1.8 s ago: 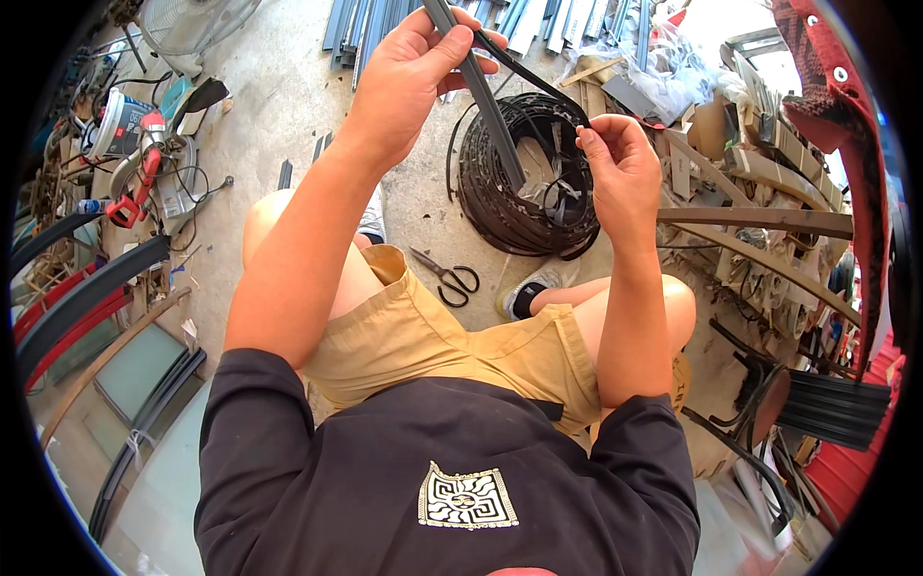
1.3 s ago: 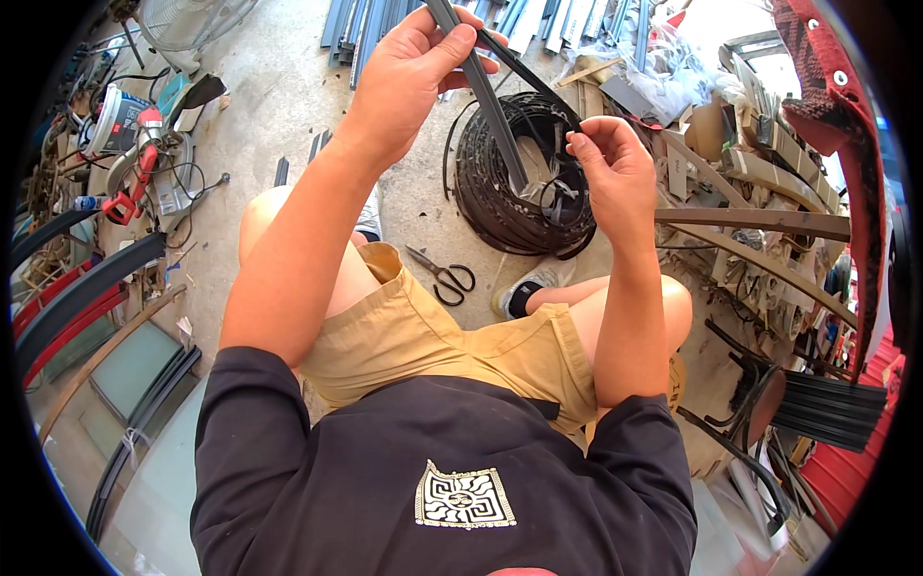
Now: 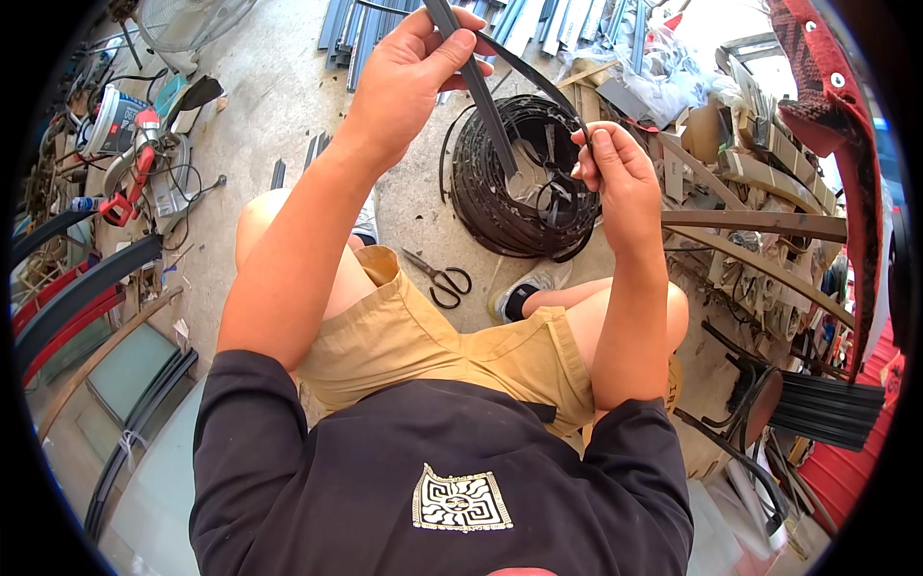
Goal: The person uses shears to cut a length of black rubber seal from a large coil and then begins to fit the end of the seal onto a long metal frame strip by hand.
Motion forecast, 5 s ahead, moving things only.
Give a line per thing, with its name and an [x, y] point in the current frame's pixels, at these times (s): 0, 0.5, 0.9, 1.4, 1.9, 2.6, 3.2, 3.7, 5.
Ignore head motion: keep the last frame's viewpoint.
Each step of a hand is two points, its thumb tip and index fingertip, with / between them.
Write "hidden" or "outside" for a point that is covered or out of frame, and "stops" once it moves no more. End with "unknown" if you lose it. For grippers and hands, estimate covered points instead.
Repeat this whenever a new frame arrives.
long dark grey metal frame strip: [470, 72] [468, 76] [471, 85] [498, 59] [498, 30] [478, 9] outside [284, 5] [280, 8]
length of black rubber seal: [555, 92] [557, 89] [547, 95] [539, 116] [534, 117] [524, 102] [484, 125] [437, 168] [429, 171]
left hand: [468, 31]/[482, 27] [471, 37]/[484, 33] [478, 47]/[488, 42] [517, 95]/[525, 92] [519, 102]/[530, 96] [503, 82]/[512, 77] [338, 1]/outside [292, 10]/outside [292, 13]/[318, 4]
right hand: [598, 128]/[577, 134] [598, 124]/[569, 139] [582, 126]/[554, 143] [546, 132]/[533, 137] [537, 132]/[523, 139] [539, 119]/[529, 127] [527, 131]/[514, 137] [467, 168]/[463, 167] [450, 178]/[459, 177]

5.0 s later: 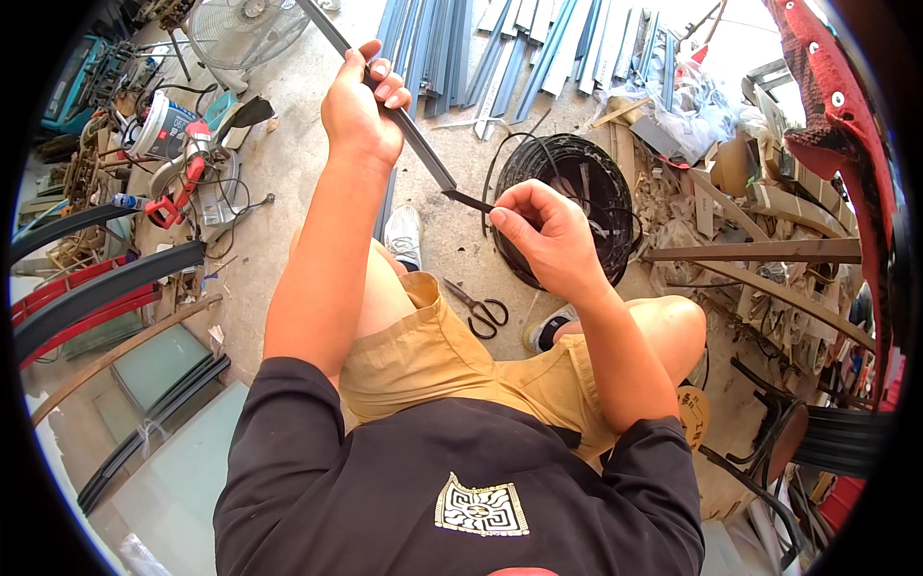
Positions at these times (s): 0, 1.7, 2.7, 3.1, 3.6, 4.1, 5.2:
long dark grey metal frame strip: [340, 43] hidden hidden [365, 47] [377, 49] [381, 48] [391, 49]

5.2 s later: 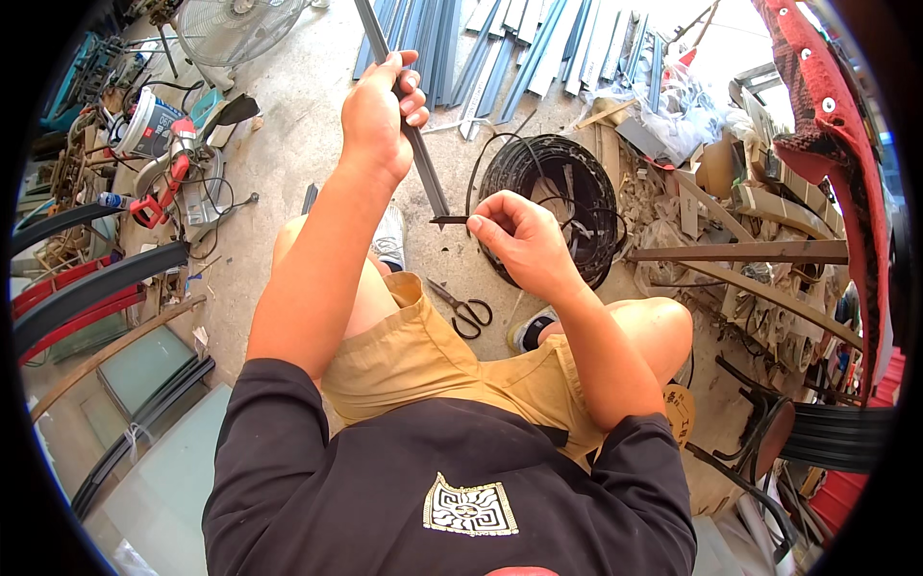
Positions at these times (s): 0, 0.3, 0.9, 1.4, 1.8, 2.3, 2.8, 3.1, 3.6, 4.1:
long dark grey metal frame strip: [379, 48] [386, 51] [451, 70] [405, 52] [339, 41] [325, 42] [327, 41] [333, 40] [337, 42] [346, 42]
length of black rubber seal: [456, 219] [456, 222] [452, 240] [456, 227] [461, 207] stops
left hand: [394, 54]/[411, 56] [403, 57]/[417, 58] [465, 84]/[475, 85] [423, 60]/[437, 61] [355, 43]/[374, 41] [337, 44]/[363, 41] [341, 45]/[367, 41] [345, 44]/[374, 42] [349, 45]/[376, 42] [357, 46]/[384, 44]

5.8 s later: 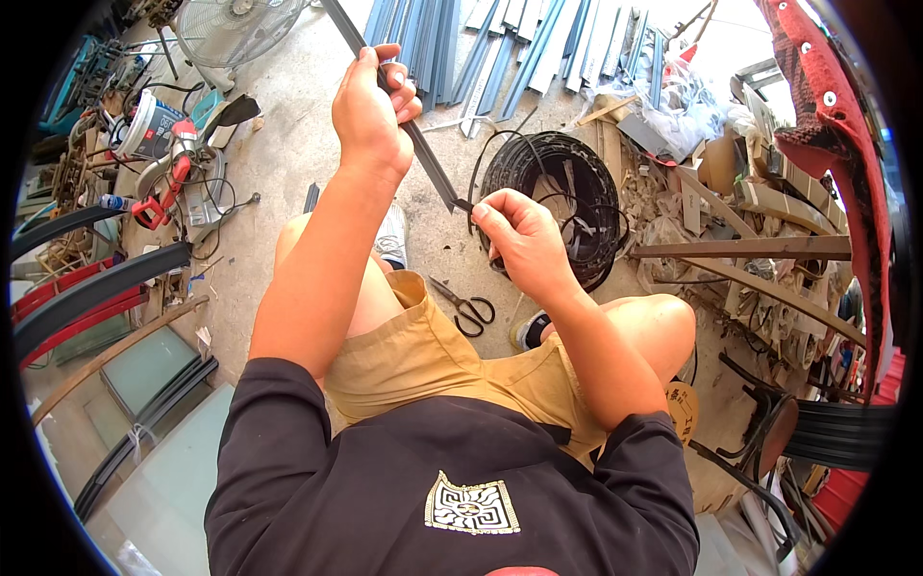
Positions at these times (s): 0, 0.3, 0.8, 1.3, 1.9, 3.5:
long dark grey metal frame strip: hidden [358, 43] [375, 47] [391, 51] [407, 53] [407, 53]
length of black rubber seal: [464, 206] [464, 207] [463, 210] [457, 221] stops

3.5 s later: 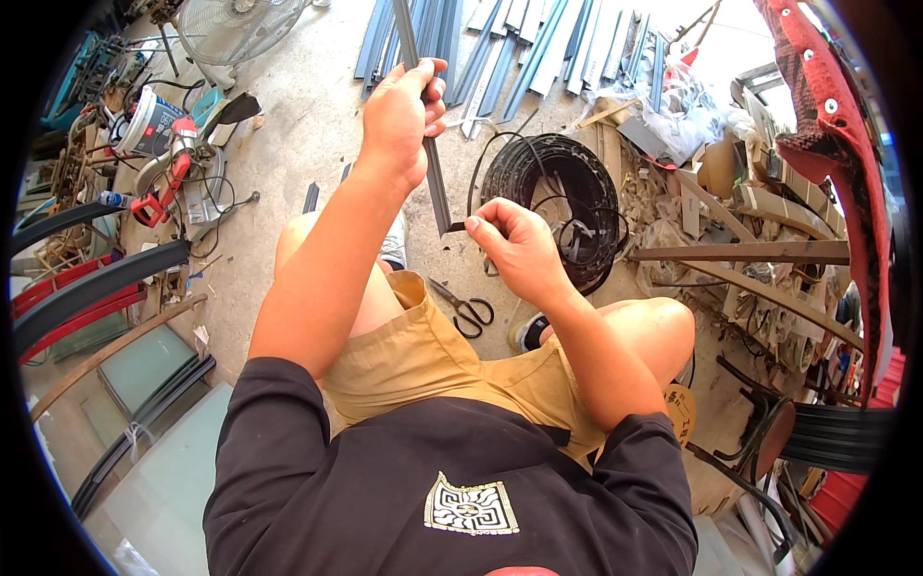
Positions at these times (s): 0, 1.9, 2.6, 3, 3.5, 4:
long dark grey metal frame strip: [411, 53] [414, 55] [416, 56] [417, 57] [417, 58] [427, 63]

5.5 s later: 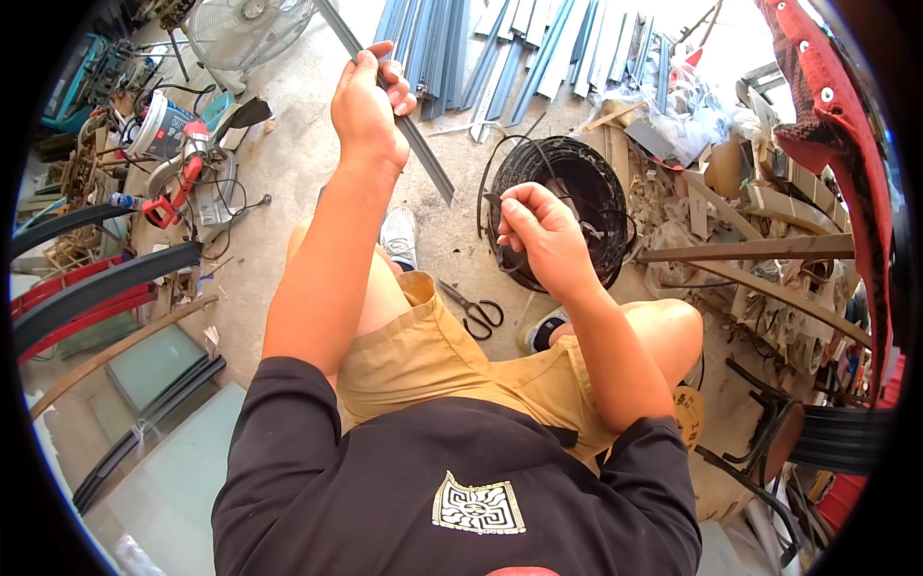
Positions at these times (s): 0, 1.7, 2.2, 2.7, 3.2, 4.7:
long dark grey metal frame strip: [352, 43] [354, 39] [370, 40] [372, 43] [387, 38] [356, 34]
length of black rubber seal: [493, 199] [479, 199] [476, 206] [480, 206] [483, 212] [499, 206]
left hand: [364, 50]/[389, 43] [362, 42]/[396, 37] [379, 45]/[409, 40] [381, 47]/[412, 43] [397, 46]/[427, 45] [388, 56]/[414, 54]
right hand: [507, 198]/[501, 205] [488, 199]/[487, 205] [484, 207]/[489, 215] [486, 204]/[489, 212] [483, 200]/[486, 204] [501, 194]/[502, 208]

